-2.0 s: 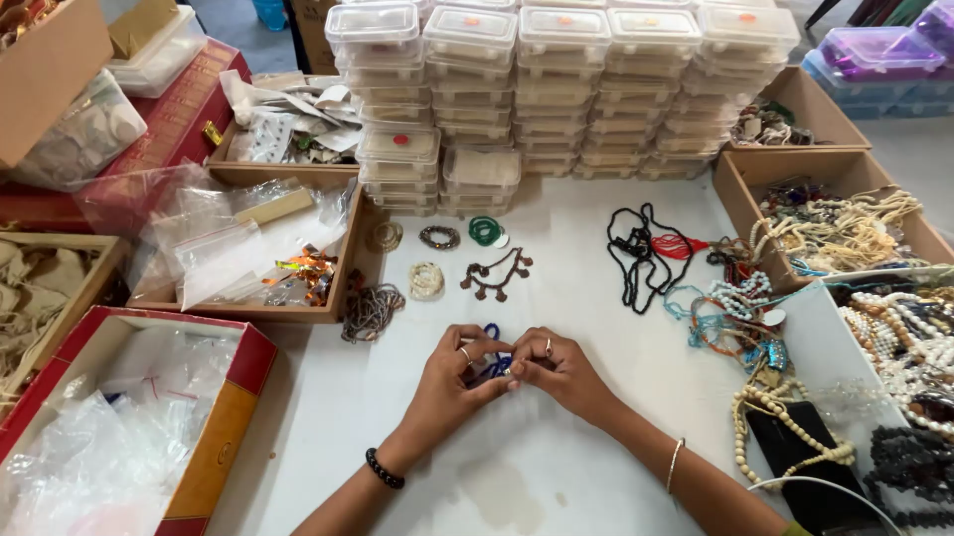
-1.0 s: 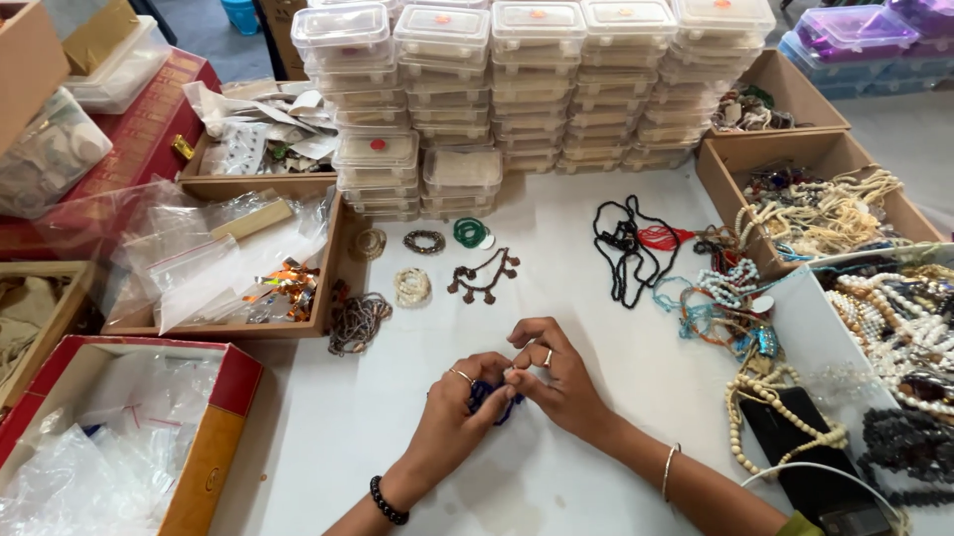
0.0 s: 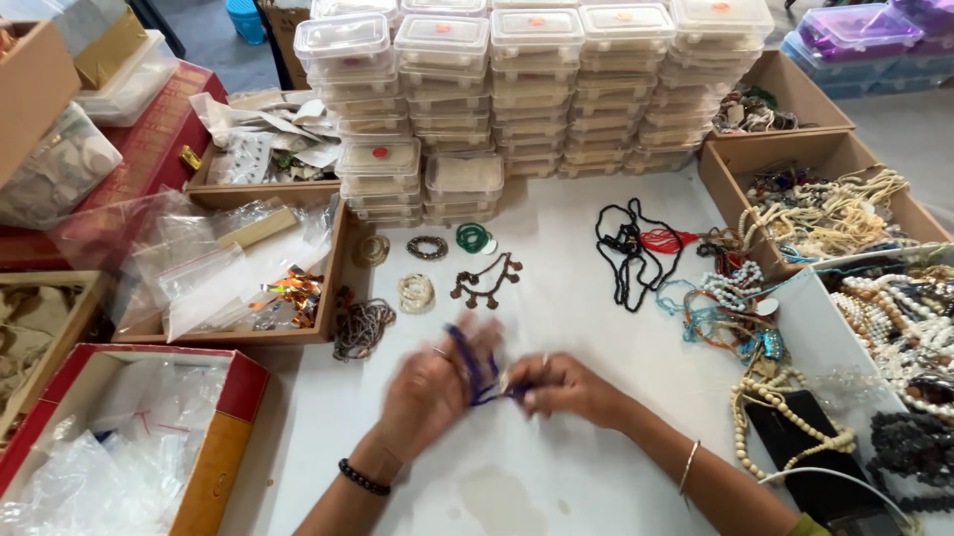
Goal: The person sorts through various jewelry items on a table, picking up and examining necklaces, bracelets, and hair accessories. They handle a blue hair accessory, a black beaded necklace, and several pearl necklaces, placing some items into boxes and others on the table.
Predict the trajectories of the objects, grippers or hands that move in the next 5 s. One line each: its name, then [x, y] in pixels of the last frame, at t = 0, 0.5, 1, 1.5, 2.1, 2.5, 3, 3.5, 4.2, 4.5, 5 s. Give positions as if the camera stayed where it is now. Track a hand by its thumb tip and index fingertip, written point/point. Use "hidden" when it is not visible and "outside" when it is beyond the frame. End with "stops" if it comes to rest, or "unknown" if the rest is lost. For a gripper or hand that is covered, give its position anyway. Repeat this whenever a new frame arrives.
blue beaded necklace: [480, 378] [505, 407] [521, 394] [507, 381] [511, 392] [476, 373] [410, 295] [572, 239] [623, 260] [601, 281] [546, 224]
left hand: [420, 340]/[476, 313] [493, 398]/[501, 433] [506, 415]/[533, 384] [503, 397]/[501, 391] [474, 363]/[522, 395] [399, 341]/[455, 351] [391, 293]/[416, 276] [626, 182]/[633, 190] [605, 280]/[601, 261] [602, 272]/[617, 232] [529, 240]/[556, 229]
right hand: [530, 397]/[514, 383] [570, 347]/[544, 341] [543, 390]/[527, 362] [538, 377]/[530, 366] [529, 410]/[533, 411] [535, 364]/[533, 343] [532, 346]/[527, 338] [533, 357]/[526, 357] [526, 384]/[522, 384] stops

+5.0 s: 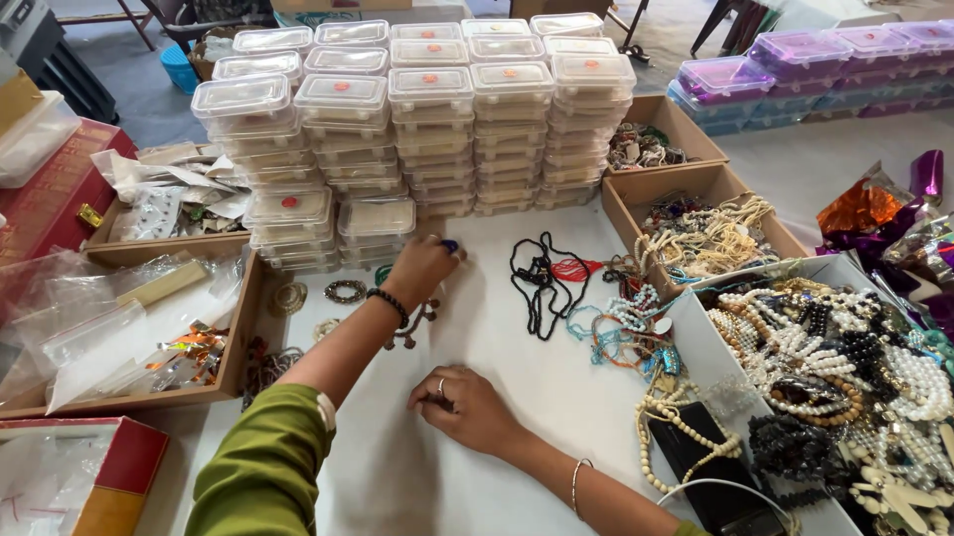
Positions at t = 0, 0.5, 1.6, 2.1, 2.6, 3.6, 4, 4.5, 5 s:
black beaded necklace: [546, 283] [546, 283] [550, 290] [491, 376] [506, 354] [442, 409] [425, 386] [425, 408] [419, 425]
left hand: [437, 263]/[464, 251] [430, 273]/[459, 232] [523, 256]/[525, 254] [414, 405]/[416, 374] [415, 411]/[417, 399] [412, 422]/[416, 441] [346, 394]/[362, 411] [422, 431]/[412, 385] [379, 418]/[418, 401]
right hand: [424, 407]/[418, 405] [426, 409]/[419, 407] [423, 411]/[418, 405] [413, 487]/[405, 488] [437, 401]/[437, 385] [471, 365]/[471, 385] [532, 314]/[520, 337] [450, 407]/[446, 393] [448, 403]/[438, 365]

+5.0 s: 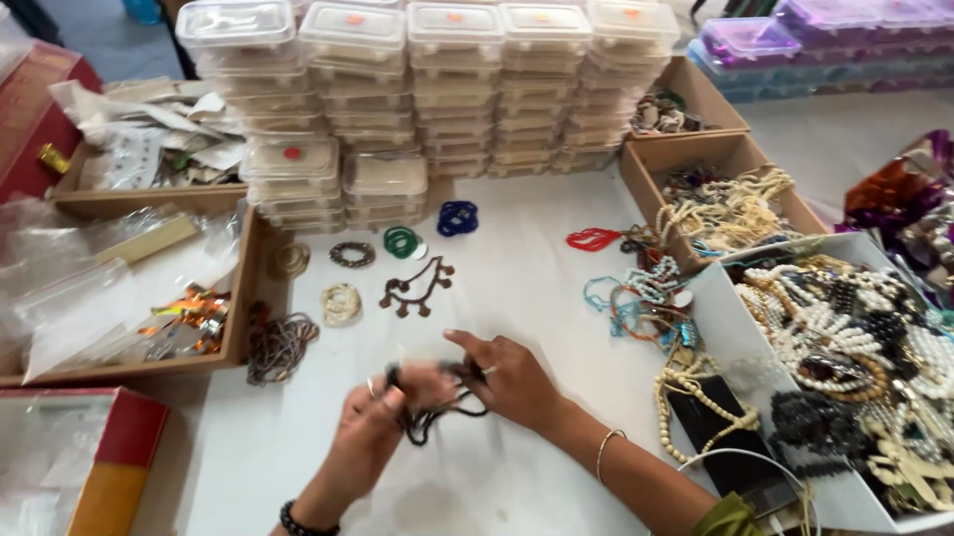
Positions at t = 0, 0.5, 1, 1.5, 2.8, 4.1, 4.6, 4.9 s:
black beaded necklace: [435, 399] [440, 390] [421, 367] [456, 395] [470, 428] [437, 383] [447, 376] [354, 377]
left hand: [395, 392]/[433, 374] [445, 406]/[449, 399] [376, 372]/[412, 348] [447, 401]/[462, 395] [437, 413]/[462, 419] [437, 398]/[446, 388] [435, 411]/[397, 351] [433, 411]/[411, 379]
right hand: [459, 376]/[451, 337] [460, 386]/[455, 401] [465, 368]/[453, 353] [465, 388]/[457, 378] [475, 439]/[444, 405] [461, 387]/[468, 357] [427, 400]/[417, 371] [311, 421]/[291, 400]

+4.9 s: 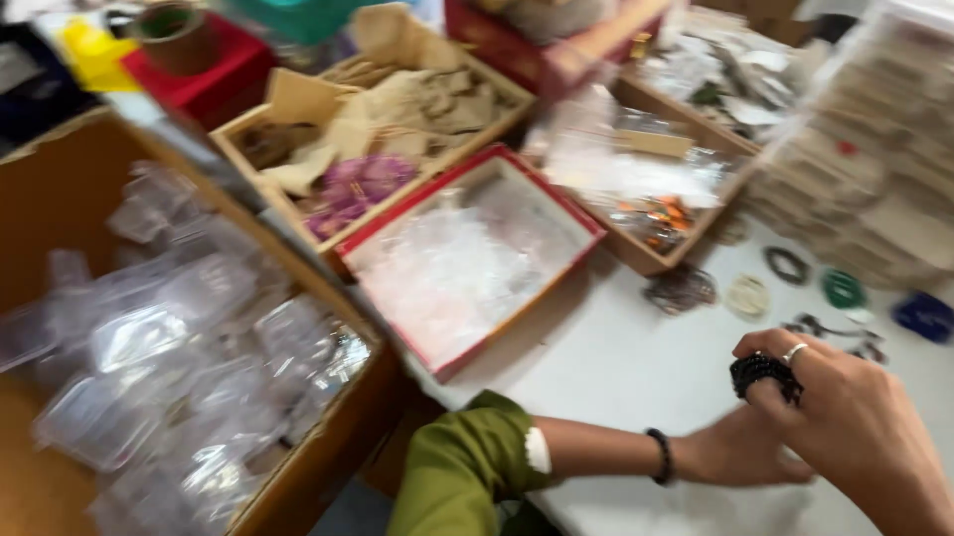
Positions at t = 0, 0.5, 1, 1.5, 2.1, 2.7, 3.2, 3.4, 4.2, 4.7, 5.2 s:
black beaded necklace: [763, 375] [579, 336] [588, 322] [581, 318] [577, 315] [595, 311] stops
cream beaded necklace with tag: hidden hidden hidden hidden hidden hidden hidden outside outside outside [865, 462]
left hand: [813, 473]/[811, 428] [800, 518]/[845, 473] [798, 523]/[790, 516] [805, 510]/[835, 494] [804, 527]/[833, 504] [818, 509]/[845, 495] outside [854, 525]/[870, 530] [855, 526]/[863, 529] [862, 426]/[878, 416] [808, 359]/[886, 391]
right hand: [762, 383]/[750, 352] [594, 326]/[584, 300] [596, 303]/[588, 268] [595, 301]/[593, 272] [557, 338]/[590, 285] [704, 347]/[729, 304] outside outside unknown

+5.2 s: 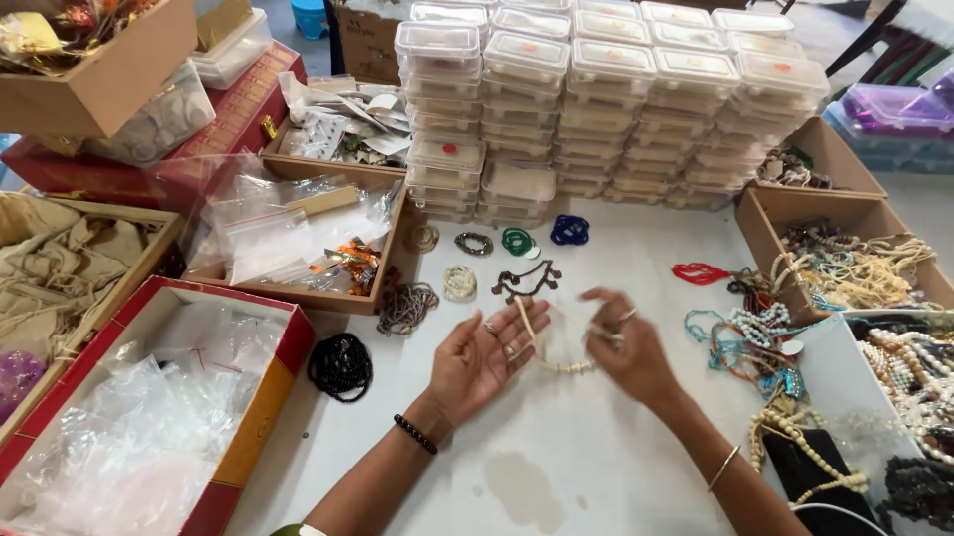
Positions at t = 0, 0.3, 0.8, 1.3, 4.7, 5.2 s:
cream beaded necklace with tag: [549, 351] [560, 370] [562, 366] [564, 382] [465, 334] [465, 334]
tangled bunch of bead necklaces: [854, 272] [854, 272] [854, 272] [854, 272] [931, 200] [842, 237]
left hand: [478, 308]/[530, 298] [526, 349]/[559, 369] [535, 346]/[567, 362] [541, 347]/[575, 379] unknown
right hand: [595, 324]/[607, 325] [577, 344]/[572, 316] [576, 357]/[570, 335] [561, 375]/[563, 345] outside [798, 282]/[818, 217]

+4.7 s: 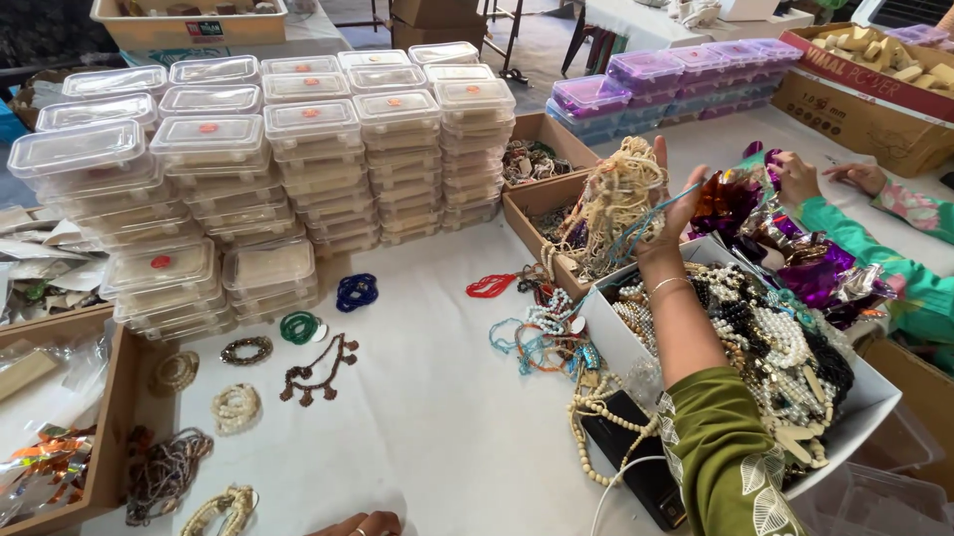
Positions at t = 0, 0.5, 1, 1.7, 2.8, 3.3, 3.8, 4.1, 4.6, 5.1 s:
tangled bunch of bead necklaces: [619, 205] [586, 239] [580, 241] [631, 204] [620, 215] [638, 218] [637, 224] [575, 241] [569, 284] [569, 284]
thin cream bead strand: hidden hidden hidden hidden hidden [589, 237] [570, 213] [427, 220] [325, 493] [405, 390]
right hand: [710, 166]/[658, 134] [578, 282]/[573, 216] [581, 254]/[589, 215] [661, 181]/[664, 147] [710, 179]/[632, 142] [714, 181]/[635, 142] [684, 165]/[606, 148] [555, 221]/[571, 207] [498, 263]/[500, 254] [457, 353]/[443, 346]

